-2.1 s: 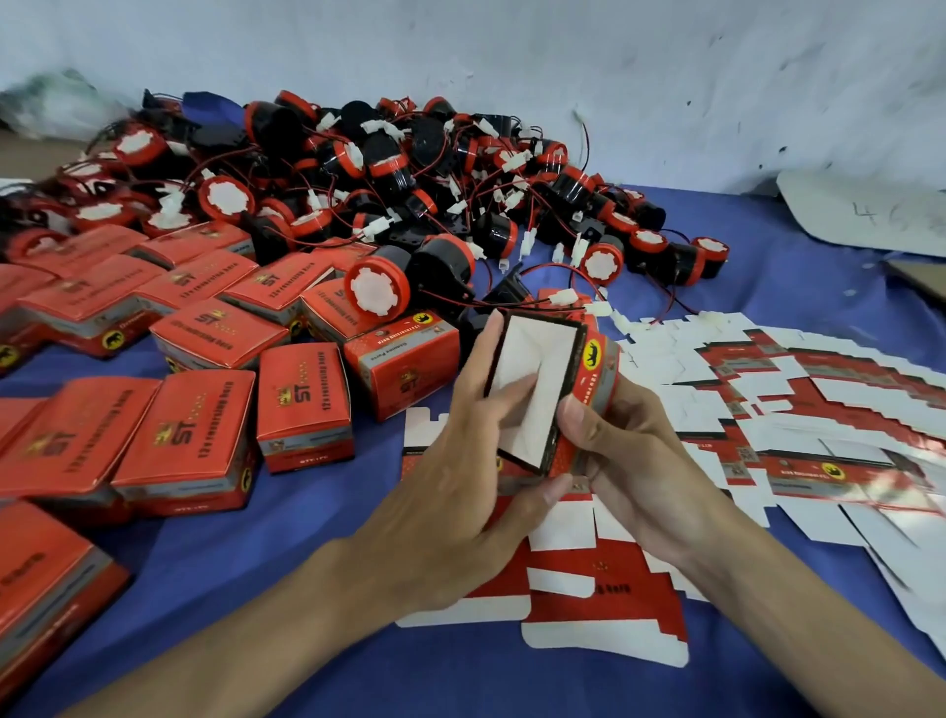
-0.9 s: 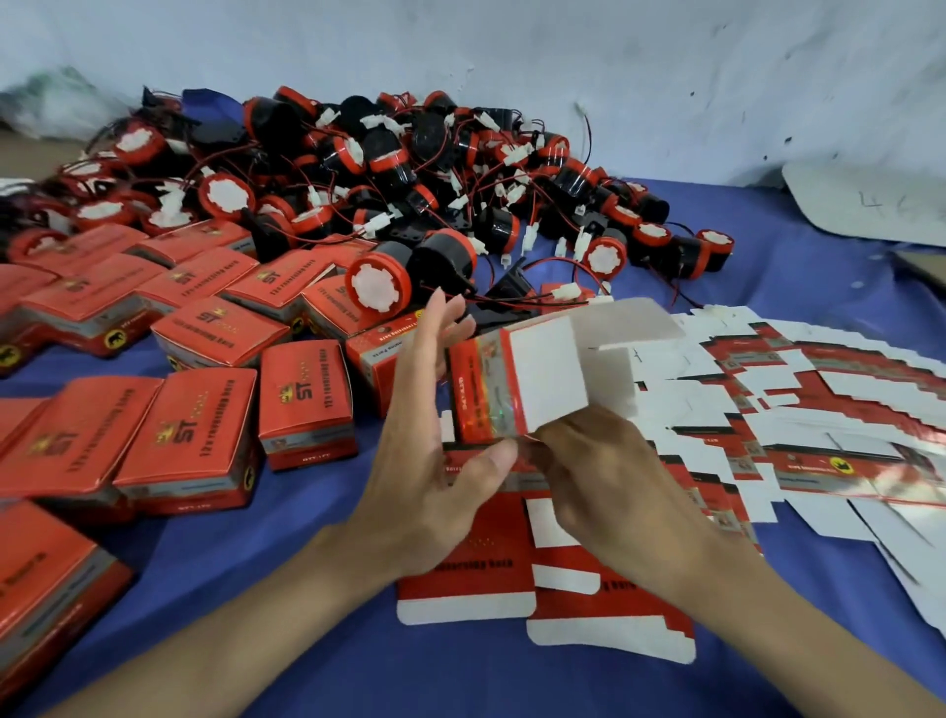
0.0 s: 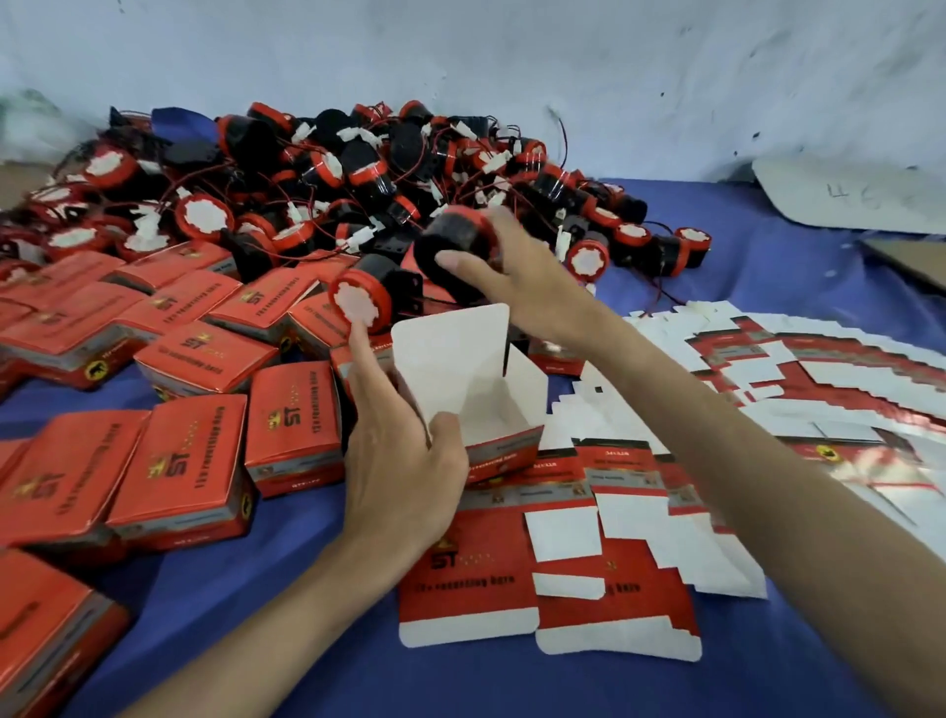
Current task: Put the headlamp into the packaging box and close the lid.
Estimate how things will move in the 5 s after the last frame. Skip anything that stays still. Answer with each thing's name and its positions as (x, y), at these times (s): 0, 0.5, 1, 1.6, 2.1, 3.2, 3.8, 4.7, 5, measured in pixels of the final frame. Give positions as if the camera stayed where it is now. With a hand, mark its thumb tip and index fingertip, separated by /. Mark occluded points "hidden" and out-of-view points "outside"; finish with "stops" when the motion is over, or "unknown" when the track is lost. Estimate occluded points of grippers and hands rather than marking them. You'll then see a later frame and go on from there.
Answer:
red cardboard packaging box: (476, 415) (498, 438) (494, 437) (503, 437) (491, 443) (493, 436) (480, 436) (489, 433) (497, 443)
red and black round headlamp: (455, 246) (484, 363) (469, 415) (486, 416) (475, 425) hidden hidden hidden hidden
left hand: (447, 407)/(378, 297) (464, 389)/(477, 355) (486, 395)/(468, 345) (497, 395)/(474, 353) (500, 407)/(470, 355) (513, 438)/(472, 361) (446, 385)/(471, 358) (470, 400)/(467, 329) (507, 413)/(488, 382)
right hand: (438, 253)/(456, 234) (505, 370)/(470, 315) (494, 432)/(474, 377) (571, 407)/(481, 364) (526, 407)/(463, 372) (441, 426)/(443, 433) (442, 434)/(429, 447) (540, 354)/(530, 327) (543, 380)/(494, 371)

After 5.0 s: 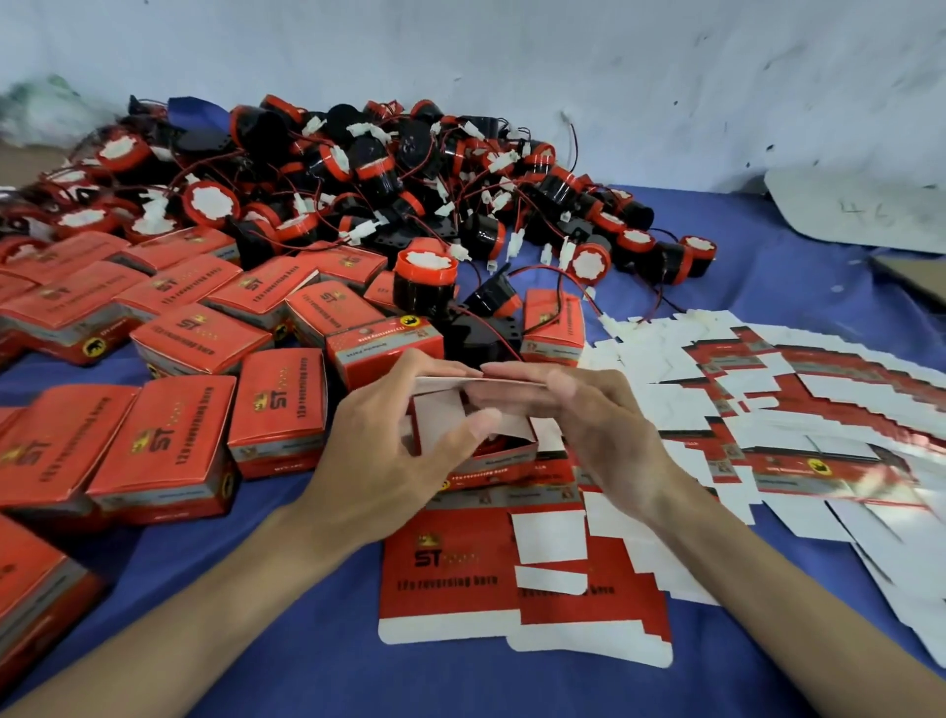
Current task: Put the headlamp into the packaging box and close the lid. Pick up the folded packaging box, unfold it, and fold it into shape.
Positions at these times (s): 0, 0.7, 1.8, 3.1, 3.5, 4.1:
red cardboard packaging box: (476, 434) (489, 438) (226, 294) stops
red cardboard packaging box: (458, 551) (458, 551) (458, 551) (508, 493) (504, 540) (513, 474)
left hand: (487, 405)/(473, 374) (477, 437)/(484, 394) (477, 453)/(487, 436) unknown
right hand: (527, 374)/(478, 363) (505, 438)/(500, 398) (527, 373)/(575, 330) (536, 369)/(511, 370) (435, 553)/(423, 419) (533, 387)/(535, 326)

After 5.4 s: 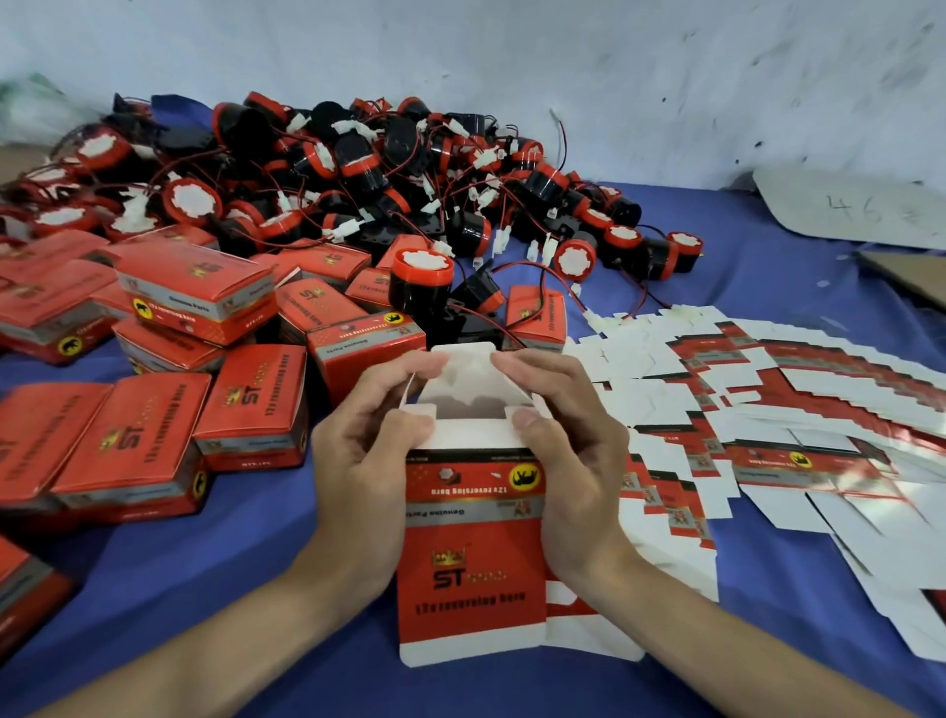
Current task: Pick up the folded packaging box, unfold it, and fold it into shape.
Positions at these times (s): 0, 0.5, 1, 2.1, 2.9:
red cardboard packaging box: (473, 496) (473, 497) (476, 501) (473, 493) (459, 450)
left hand: (424, 416)/(456, 366) (422, 396)/(461, 351) (429, 413)/(449, 401) (417, 419)/(458, 390) (438, 384)/(432, 312)
right hand: (522, 398)/(493, 362) (509, 380)/(459, 402) (525, 381)/(500, 386) (543, 381)/(511, 402) (481, 407)/(462, 362)

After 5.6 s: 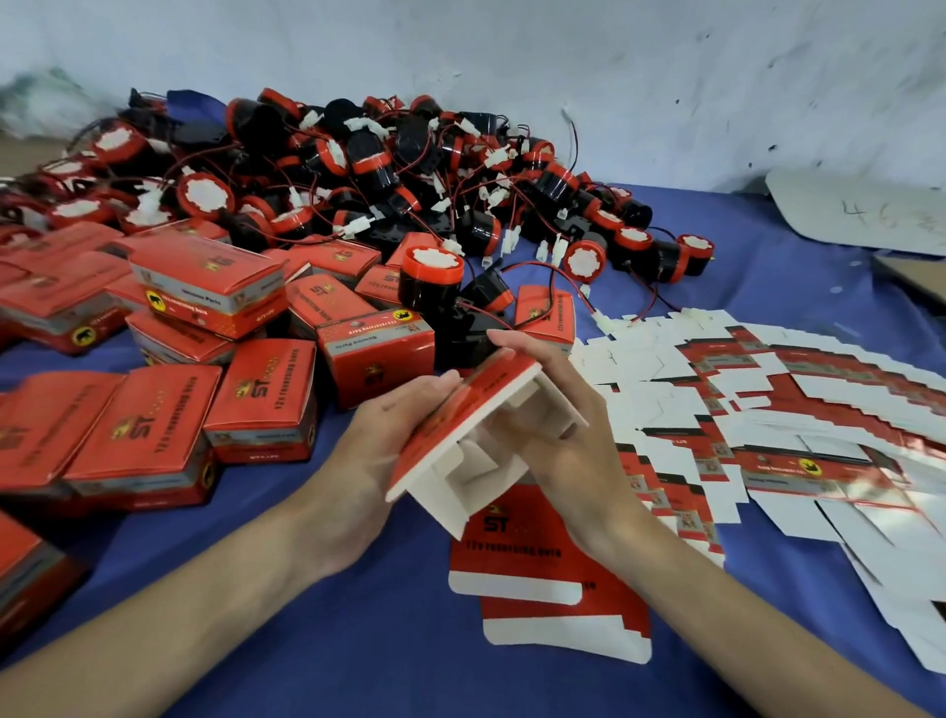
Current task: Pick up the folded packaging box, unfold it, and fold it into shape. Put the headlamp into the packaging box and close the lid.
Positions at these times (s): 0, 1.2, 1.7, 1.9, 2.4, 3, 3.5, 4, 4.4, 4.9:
red cardboard packaging box: (480, 437) (509, 410) (440, 366) (425, 395) (434, 408) (430, 423) (438, 424) (440, 420) (430, 404) (439, 417)
red and black round headlamp: (432, 277) (432, 277) (421, 265) (419, 262) (419, 290) (406, 395) (415, 408) (429, 418) hidden hidden
left hand: (460, 385)/(480, 405) (540, 479)/(466, 337) (454, 419)/(437, 305) (421, 427)/(401, 378) (413, 381)/(415, 347) (425, 373)/(379, 379) (451, 404)/(399, 366) (479, 429)/(420, 352) (472, 433)/(417, 347) (383, 357)/(399, 376)
right hand: (475, 411)/(485, 340) (482, 395)/(496, 378) (431, 250)/(472, 287) (396, 260)/(433, 270) (424, 342)/(421, 227) (446, 401)/(420, 348) (465, 398)/(431, 372) (430, 318)/(437, 332) (443, 417)/(444, 418) (405, 411)/(406, 431)

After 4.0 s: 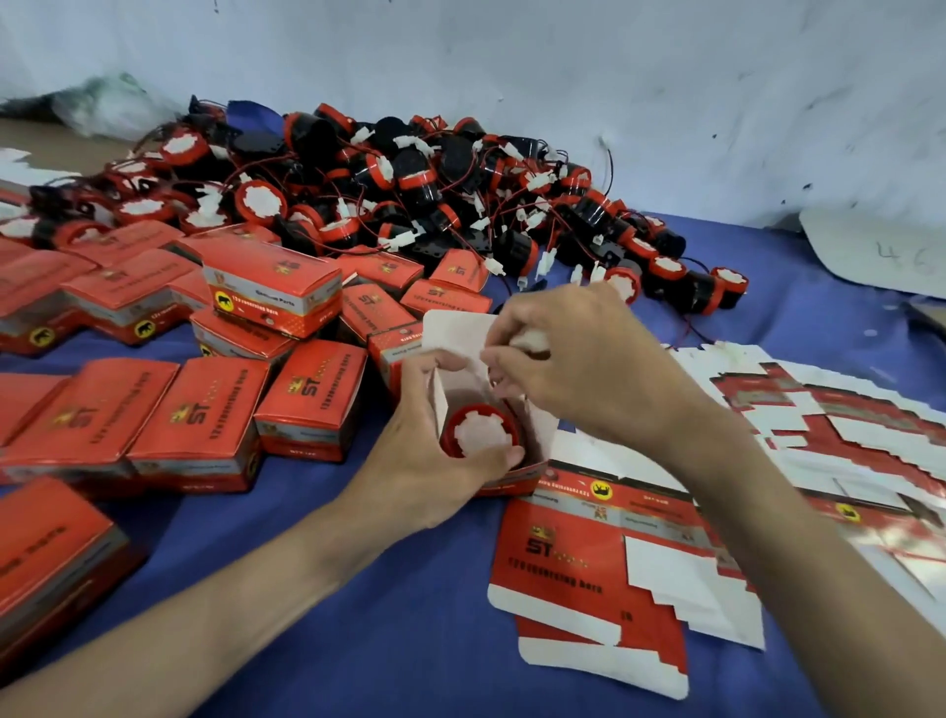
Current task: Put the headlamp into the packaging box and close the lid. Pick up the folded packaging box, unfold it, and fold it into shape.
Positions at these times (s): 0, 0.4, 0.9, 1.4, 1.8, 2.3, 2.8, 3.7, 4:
red cardboard packaging box: (491, 437) (480, 420) (485, 433) (494, 443) (496, 449) (497, 453) (513, 453) (418, 403) (418, 403)
red cardboard packaging box: (571, 539) (571, 539) (571, 539) (571, 539) (571, 539) (571, 539) (571, 539) (585, 544) (596, 468)
left hand: (519, 448)/(469, 368) (516, 452)/(465, 363) (428, 369)/(444, 389) (477, 408)/(480, 368) (511, 447)/(509, 388) (499, 446)/(497, 399) (502, 457)/(500, 421) (492, 450)/(518, 410) (562, 456)/(570, 376)
right hand: (483, 336)/(488, 350) (482, 433)/(480, 433) (450, 424)/(448, 444) (546, 374)/(533, 359) (515, 426)/(508, 387) (532, 440)/(510, 402) (549, 477)/(552, 425) (565, 497)/(591, 452) (608, 382)/(622, 369)

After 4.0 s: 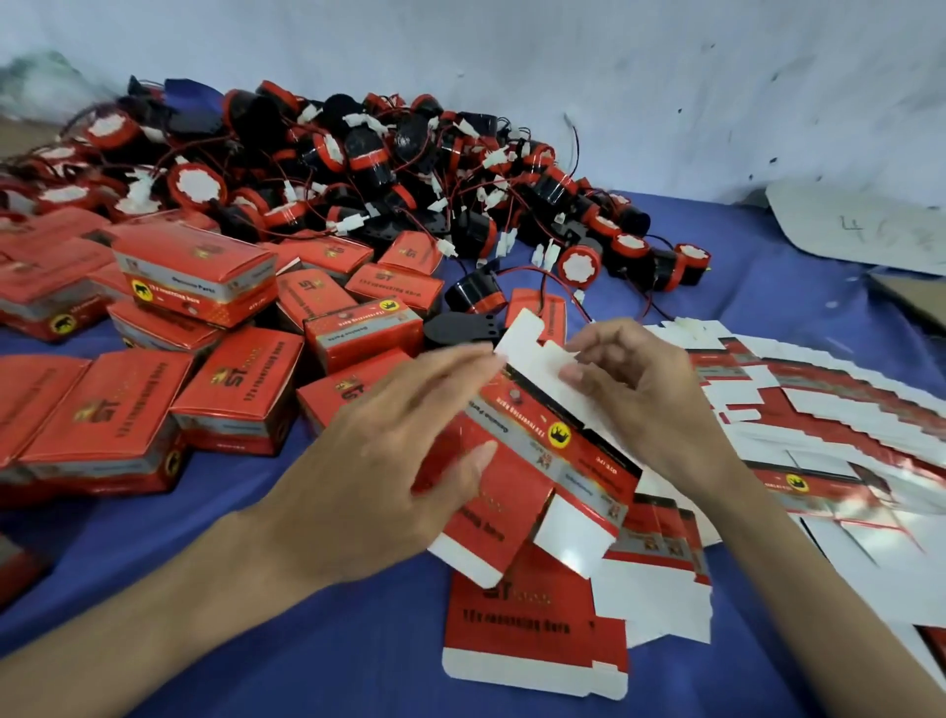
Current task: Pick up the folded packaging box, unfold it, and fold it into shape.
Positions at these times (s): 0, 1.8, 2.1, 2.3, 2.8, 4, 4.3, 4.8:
red cardboard packaging box: (525, 452) (431, 490) (406, 512) (414, 559) (488, 501) (497, 494) (496, 499) (502, 501)
left hand: (493, 441)/(505, 357) (407, 339)/(440, 301) unknown
right hand: (552, 362)/(564, 348) (442, 421)/(488, 383) (506, 370)/(532, 375) (461, 406)/(455, 413) (551, 379)/(555, 365) (553, 400)/(533, 351) (533, 409)/(495, 374) (535, 360)/(487, 384)

